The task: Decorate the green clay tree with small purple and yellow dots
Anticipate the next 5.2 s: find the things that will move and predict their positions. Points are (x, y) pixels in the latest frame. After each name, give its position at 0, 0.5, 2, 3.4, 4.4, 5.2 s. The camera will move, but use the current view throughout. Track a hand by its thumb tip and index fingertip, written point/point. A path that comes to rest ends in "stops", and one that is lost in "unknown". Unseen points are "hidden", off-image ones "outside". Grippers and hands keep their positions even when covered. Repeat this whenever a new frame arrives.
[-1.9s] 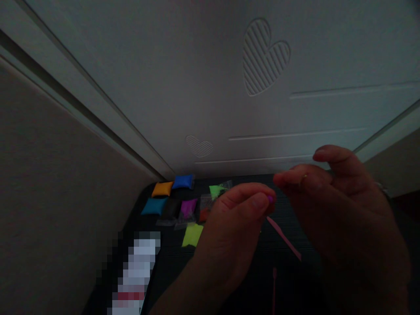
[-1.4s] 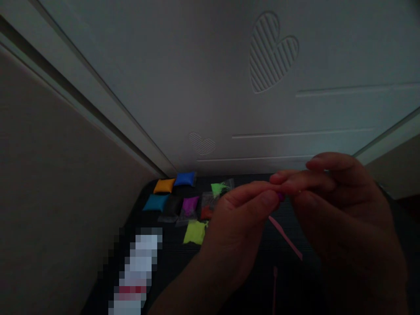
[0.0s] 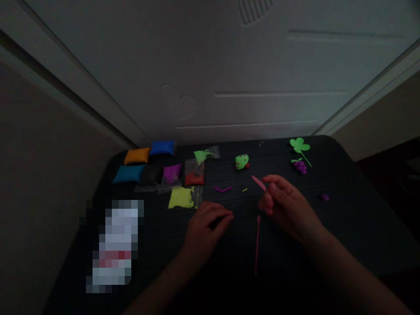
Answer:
pink plastic clay knife: (268, 191) (261, 190) (262, 189) (261, 188) (262, 185) (262, 183)
left hand: (230, 219)/(233, 216) (229, 215)/(232, 212) (225, 211)/(227, 210) (224, 211)/(225, 209) (229, 211)/(234, 204) (217, 204)/(222, 195)
right hand: (271, 185)/(263, 182) (266, 192)/(264, 179) (265, 191)/(261, 183) (264, 195)/(263, 191) (265, 187)/(261, 193) (262, 190)/(262, 193)

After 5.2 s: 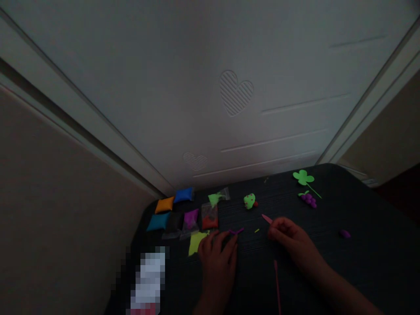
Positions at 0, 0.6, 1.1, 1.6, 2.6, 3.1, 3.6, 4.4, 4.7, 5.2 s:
blue clay packet: (184, 194) (184, 194) (184, 194) (184, 194) (184, 194) (184, 194) (185, 200) (186, 213) (184, 216) (177, 217)
left hand: (234, 247)/(237, 236) (240, 231)/(244, 229) (240, 229)/(243, 227) (239, 229)/(243, 227) (239, 231)/(244, 230) (193, 195)/(189, 186) (182, 202)/(180, 196) (181, 213)/(181, 206) (180, 213)/(179, 205) (255, 219)/(255, 207)

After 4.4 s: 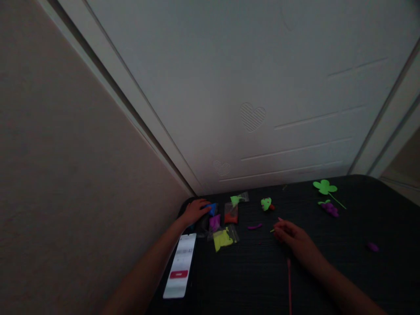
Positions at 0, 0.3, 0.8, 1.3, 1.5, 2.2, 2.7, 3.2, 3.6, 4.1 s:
left hand: (209, 207)/(209, 202) (208, 208)/(207, 202) (265, 210)/(266, 202) (255, 204)/(259, 191) (254, 208)/(258, 197) (251, 211)/(257, 211) (253, 209)/(255, 199) (250, 212)/(258, 208) (251, 209)/(248, 203) (253, 211)/(243, 198)
right hand: (277, 228)/(274, 229) (276, 230)/(275, 232) (284, 218)/(280, 224) (269, 190)/(263, 196) (267, 197)/(264, 201) (268, 218)/(259, 208) (266, 234)/(251, 203) (264, 233)/(249, 199) (261, 233)/(248, 192) (266, 236)/(252, 198)

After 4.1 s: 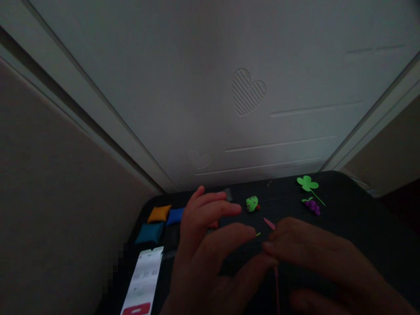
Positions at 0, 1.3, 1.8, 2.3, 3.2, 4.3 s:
left hand: (259, 246)/(251, 236) (254, 245)/(250, 226) unknown
right hand: (297, 313)/(277, 247) (303, 280)/(301, 284) (275, 256)/(273, 256) (276, 256)/(270, 251) (275, 268)/(265, 255) (279, 265)/(267, 250)

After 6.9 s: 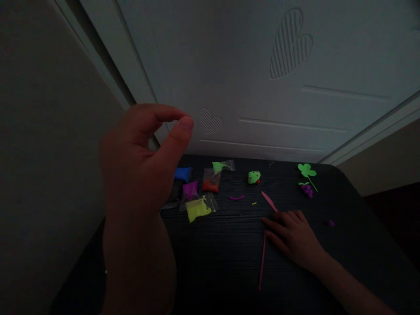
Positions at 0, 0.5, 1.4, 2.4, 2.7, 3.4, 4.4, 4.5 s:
pink plastic clay knife: (271, 204) (271, 204) (271, 204) (274, 202) (279, 203) (292, 208) (313, 196) (318, 198)
right hand: (270, 235)/(262, 222) (274, 227)/(267, 215) (270, 218)/(264, 215) (281, 215)/(275, 207) (280, 214)/(278, 212) (292, 215)/(290, 216) (296, 194)/(289, 195) (299, 196)/(293, 197)

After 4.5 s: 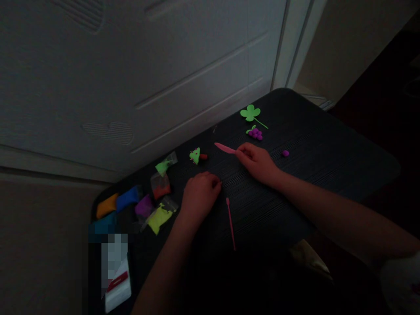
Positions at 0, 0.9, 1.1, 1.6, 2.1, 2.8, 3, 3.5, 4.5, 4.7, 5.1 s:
pink plastic clay knife: (232, 151) (229, 157) (224, 161) (222, 160) (221, 171) (222, 189) (221, 189) (220, 190) (221, 190) (219, 188) (224, 172)
left hand: (220, 183)/(219, 186) (219, 184)/(220, 182) (217, 193)/(220, 190) (224, 201)/(220, 205) (193, 204)/(191, 194) (197, 202)/(198, 196) stops
right hand: (237, 153)/(236, 156) (238, 156)/(236, 155) (234, 160)/(233, 156) (234, 159)/(236, 154) (236, 169)/(233, 162) (243, 191)/(237, 183) (243, 191)/(237, 184) (242, 191)/(236, 184) (242, 192)/(237, 185) (241, 191)/(236, 182) (242, 177)/(237, 164)

